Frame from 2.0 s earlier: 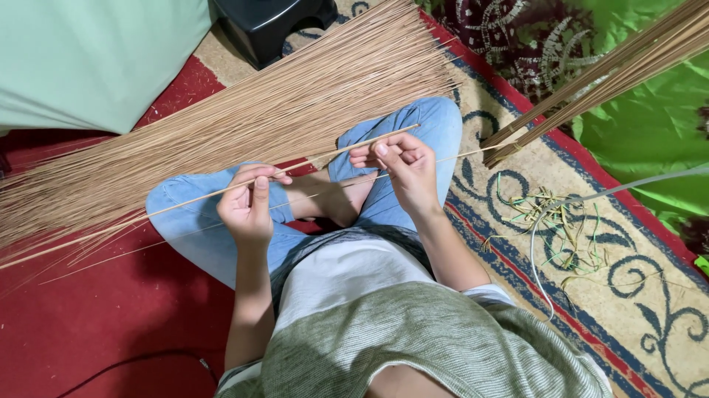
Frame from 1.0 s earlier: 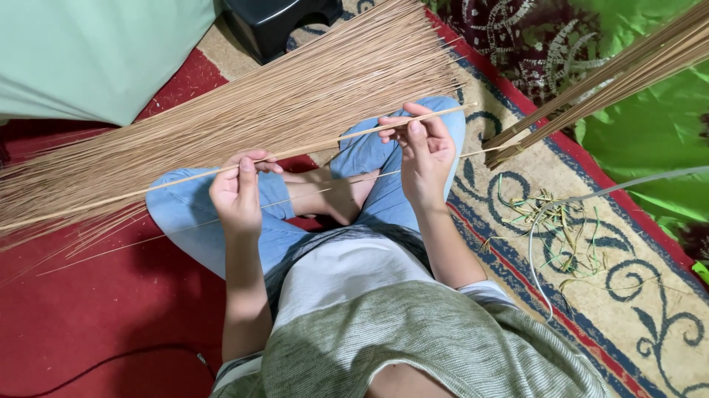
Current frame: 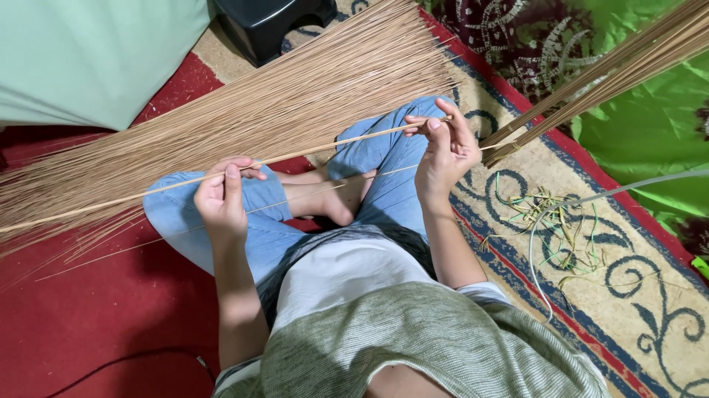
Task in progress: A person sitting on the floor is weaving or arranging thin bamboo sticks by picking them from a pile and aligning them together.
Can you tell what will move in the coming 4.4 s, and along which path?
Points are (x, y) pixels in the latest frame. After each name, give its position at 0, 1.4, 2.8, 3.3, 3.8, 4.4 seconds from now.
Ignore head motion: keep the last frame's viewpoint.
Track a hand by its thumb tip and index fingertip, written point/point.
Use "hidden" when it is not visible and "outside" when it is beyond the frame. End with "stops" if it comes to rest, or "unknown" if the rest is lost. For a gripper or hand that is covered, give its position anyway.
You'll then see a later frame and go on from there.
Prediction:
thin bamboo stick: (111, 202) (295, 145) (481, 132) (506, 141) (514, 140) (516, 139)
left hand: (230, 165)/(249, 165) (238, 157)/(246, 150) (287, 160)/(295, 155) (242, 162)/(251, 152) (275, 164)/(285, 155) (271, 162)/(282, 153)
right hand: (432, 119)/(439, 101) (447, 116)/(473, 106) (413, 136)/(444, 135) (426, 128)/(455, 130) (407, 132)/(436, 135) (405, 133)/(428, 133)

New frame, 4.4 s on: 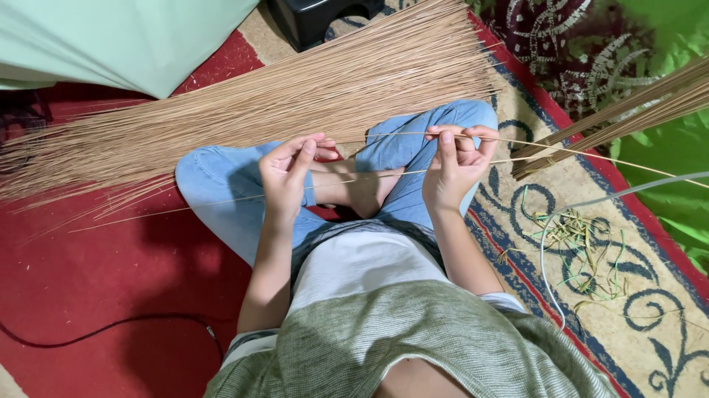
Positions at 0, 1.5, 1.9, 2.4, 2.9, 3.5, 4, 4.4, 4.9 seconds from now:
thin bamboo stick: (565, 149) (529, 133) (426, 136) (372, 129) (279, 133) (195, 147) (164, 155) (163, 154) (158, 158)
left hand: (311, 143)/(323, 136) (323, 143)/(337, 140) (284, 138)/(298, 135) (250, 137)/(265, 132) (249, 137)/(264, 133) (263, 135)/(280, 134) (318, 143)/(328, 138) (296, 144)/(309, 140) (292, 143)/(302, 139)
right hand: (447, 131)/(471, 134) (447, 129)/(455, 131) (474, 126)/(483, 130) (498, 118)/(501, 121) (489, 114)/(485, 115) (468, 118)/(468, 115) (421, 133)/(425, 130) (424, 136)/(427, 123) (463, 125)/(466, 114)

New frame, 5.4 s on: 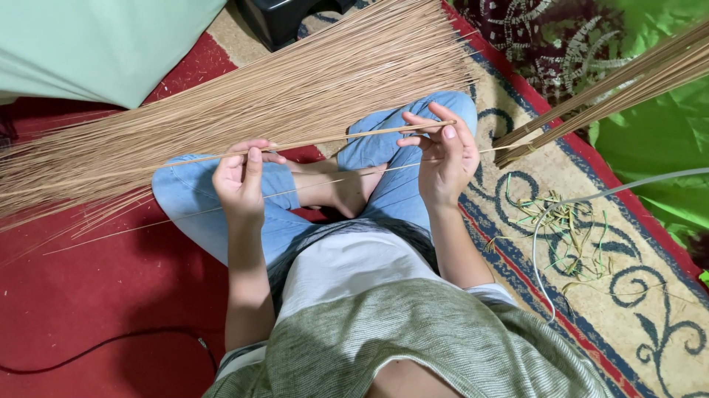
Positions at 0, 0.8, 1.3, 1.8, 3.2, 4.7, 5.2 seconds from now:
thin bamboo stick: (116, 175) (110, 178) (104, 203) (107, 215) (108, 203) (415, 124) (361, 149)
left hand: (251, 149)/(263, 144) (279, 158)/(282, 147) (284, 164)/(291, 157) (282, 165)/(289, 161) (286, 160)/(296, 150) (250, 148)/(269, 144) (273, 146)/(296, 145)
right hand: (450, 128)/(434, 107) (436, 129)/(423, 114) (421, 131)/(413, 122) (426, 127)/(425, 119) (444, 115)/(433, 113) (460, 115)/(465, 108) (397, 141)/(405, 137)

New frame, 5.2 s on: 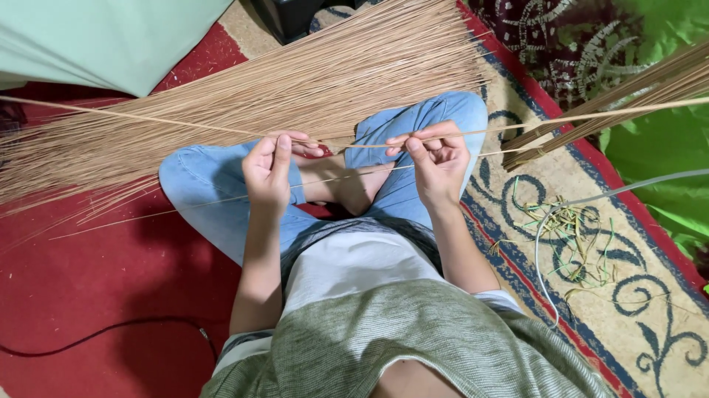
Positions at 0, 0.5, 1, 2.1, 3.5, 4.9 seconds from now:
thin bamboo stick: (371, 146) (393, 130) (410, 111) (310, 180) (299, 186) (299, 186)
thin bamboo stick: hidden hidden hidden hidden (306, 72) (191, 138)
left hand: (284, 139)/(307, 139) (279, 135)/(299, 129) (243, 132)/(181, 125) (296, 184)/(292, 179) (285, 81)/(282, 85) (255, 132)/(260, 120)
right hand: (409, 139)/(418, 135) (443, 123)/(462, 112) (433, 111)/(447, 94) (393, 168)/(396, 164) (414, 42)/(406, 44) (437, 103)/(447, 98)

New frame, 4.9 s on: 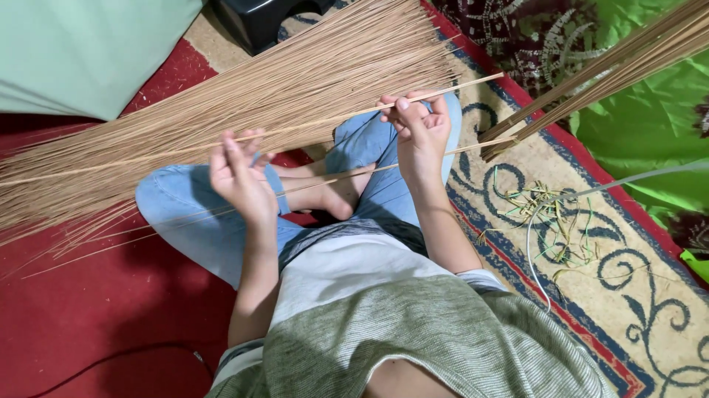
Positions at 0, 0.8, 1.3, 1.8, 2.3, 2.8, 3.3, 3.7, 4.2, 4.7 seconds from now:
thin bamboo stick: (161, 156) (104, 197) (89, 215) (87, 226) (86, 226) (83, 229) (80, 236) (76, 237) (83, 231) (118, 213)
left hand: (227, 144)/(231, 132) (241, 159)/(257, 159) (249, 163)/(263, 158) (245, 165)/(257, 160) (244, 168)/(257, 164) (244, 168)/(257, 164) (245, 166)/(250, 152) (244, 166)/(249, 159) (261, 164)/(267, 157) (289, 155)/(294, 146)
right hand: (403, 99)/(412, 94) (410, 125)/(409, 120) (400, 135)/(385, 127) (413, 130)/(400, 119) (410, 127)/(407, 123) (407, 126)/(404, 123) (414, 121)/(403, 117) (408, 121)/(402, 120) (403, 120)/(398, 122) (414, 116)/(394, 120)

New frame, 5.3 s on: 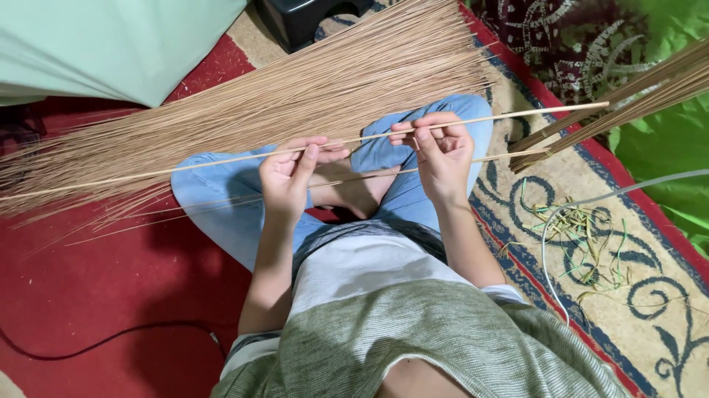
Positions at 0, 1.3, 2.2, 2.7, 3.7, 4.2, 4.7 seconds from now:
thin bamboo stick: (255, 156) (366, 144) (364, 147) (447, 137) (515, 147) (545, 173) (534, 144)
left hand: (315, 146)/(326, 139) (331, 141)/(346, 137) (326, 148)/(345, 145) (330, 150)/(349, 150) (265, 149)/(289, 142) (287, 161)/(314, 158) (229, 156)/(260, 158)
right hand: (420, 126)/(420, 121) (427, 135)/(432, 131) (420, 140)/(433, 137) (419, 136)/(431, 134) (489, 135)/(513, 130) (440, 146)/(456, 153) (436, 136)/(450, 131)

